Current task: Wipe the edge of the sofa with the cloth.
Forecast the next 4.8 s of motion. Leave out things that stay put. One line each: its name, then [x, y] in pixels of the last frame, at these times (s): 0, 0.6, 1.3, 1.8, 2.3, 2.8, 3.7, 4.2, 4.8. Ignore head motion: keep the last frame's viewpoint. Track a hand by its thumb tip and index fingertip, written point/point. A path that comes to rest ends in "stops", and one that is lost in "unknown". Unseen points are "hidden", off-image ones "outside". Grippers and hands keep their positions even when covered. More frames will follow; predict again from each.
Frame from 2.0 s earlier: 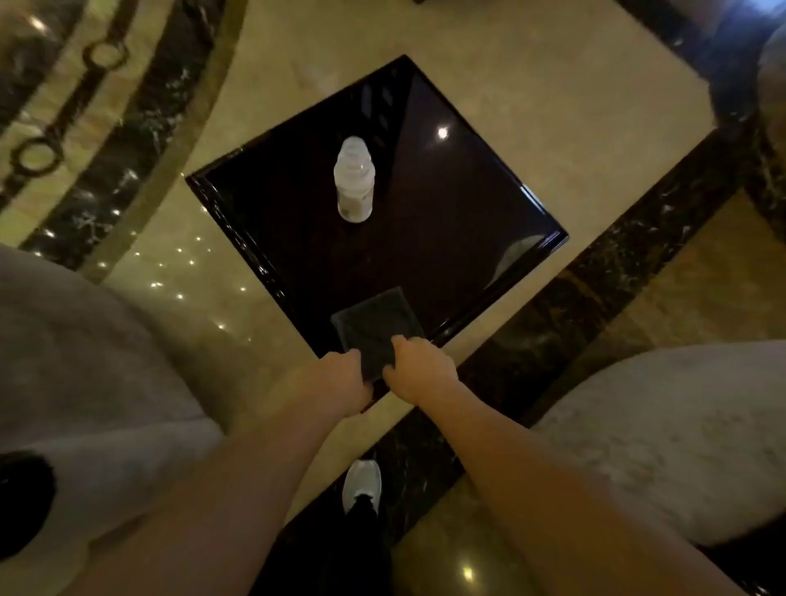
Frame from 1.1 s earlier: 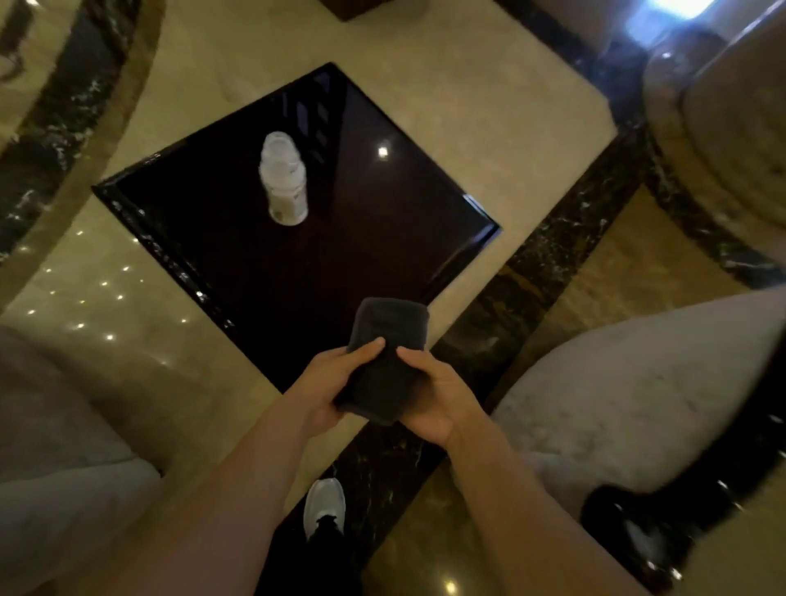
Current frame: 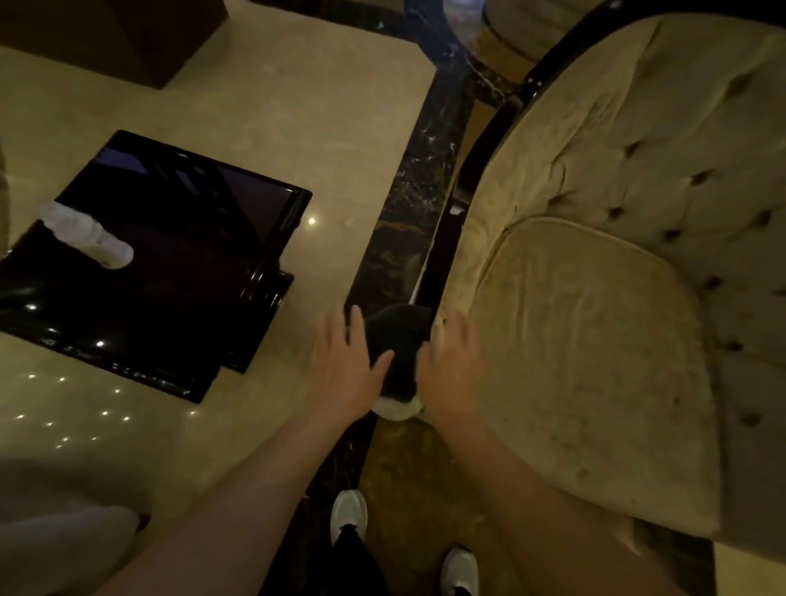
dark gray folded cloth: [395, 349] [390, 325] [418, 282] [432, 264] [438, 224] [483, 143] [560, 56] outside outside
left hand: [388, 354]/[352, 305] [430, 343]/[427, 284] [399, 400]/[354, 319] [419, 368]/[386, 308] [451, 313]/[413, 269] [479, 191]/[429, 160] [541, 102]/[499, 63] [648, 14]/outside [709, 13]/outside
right hand: [453, 361]/[475, 340] [390, 315]/[423, 284] [398, 275]/[432, 245] [408, 276]/[462, 249] [409, 233]/[459, 202] [467, 158]/[463, 156] [528, 74]/[528, 66] outside outside

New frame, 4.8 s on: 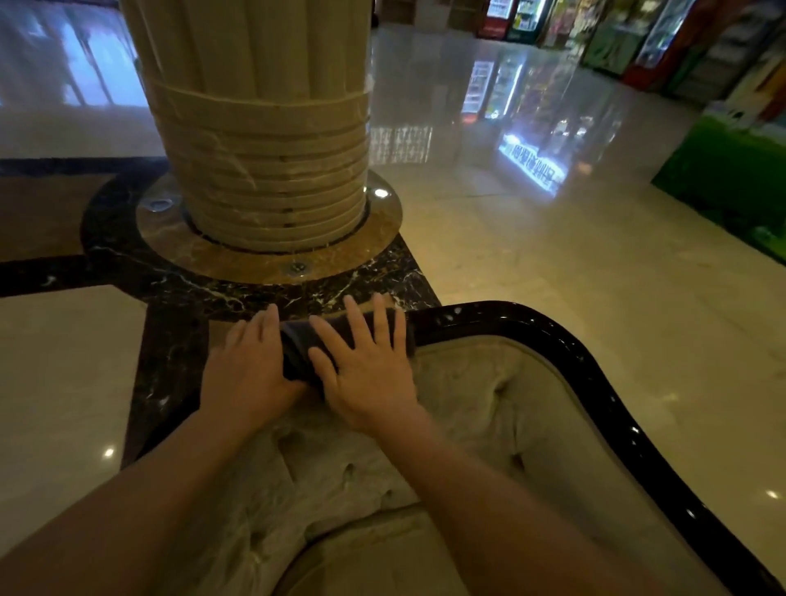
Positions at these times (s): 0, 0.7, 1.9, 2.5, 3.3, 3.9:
dark gray folded cloth: [338, 344] [479, 312] [630, 423] [755, 559] outside outside
left hand: [318, 372]/[272, 302] [442, 353]/[396, 271] [591, 404]/[608, 364] [648, 511]/[655, 442] [687, 579]/[713, 491] outside
right hand: [313, 345]/[315, 314] [463, 296]/[471, 283] [601, 408]/[626, 394] [726, 548]/[749, 533] outside outside

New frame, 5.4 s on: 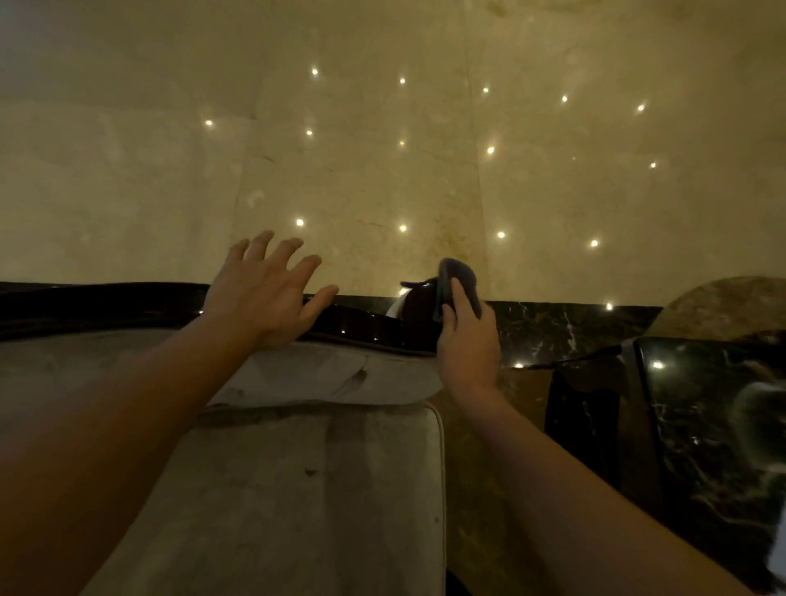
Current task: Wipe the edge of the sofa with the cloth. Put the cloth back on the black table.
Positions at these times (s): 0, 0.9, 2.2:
dark gray folded cloth: [458, 288] hidden outside

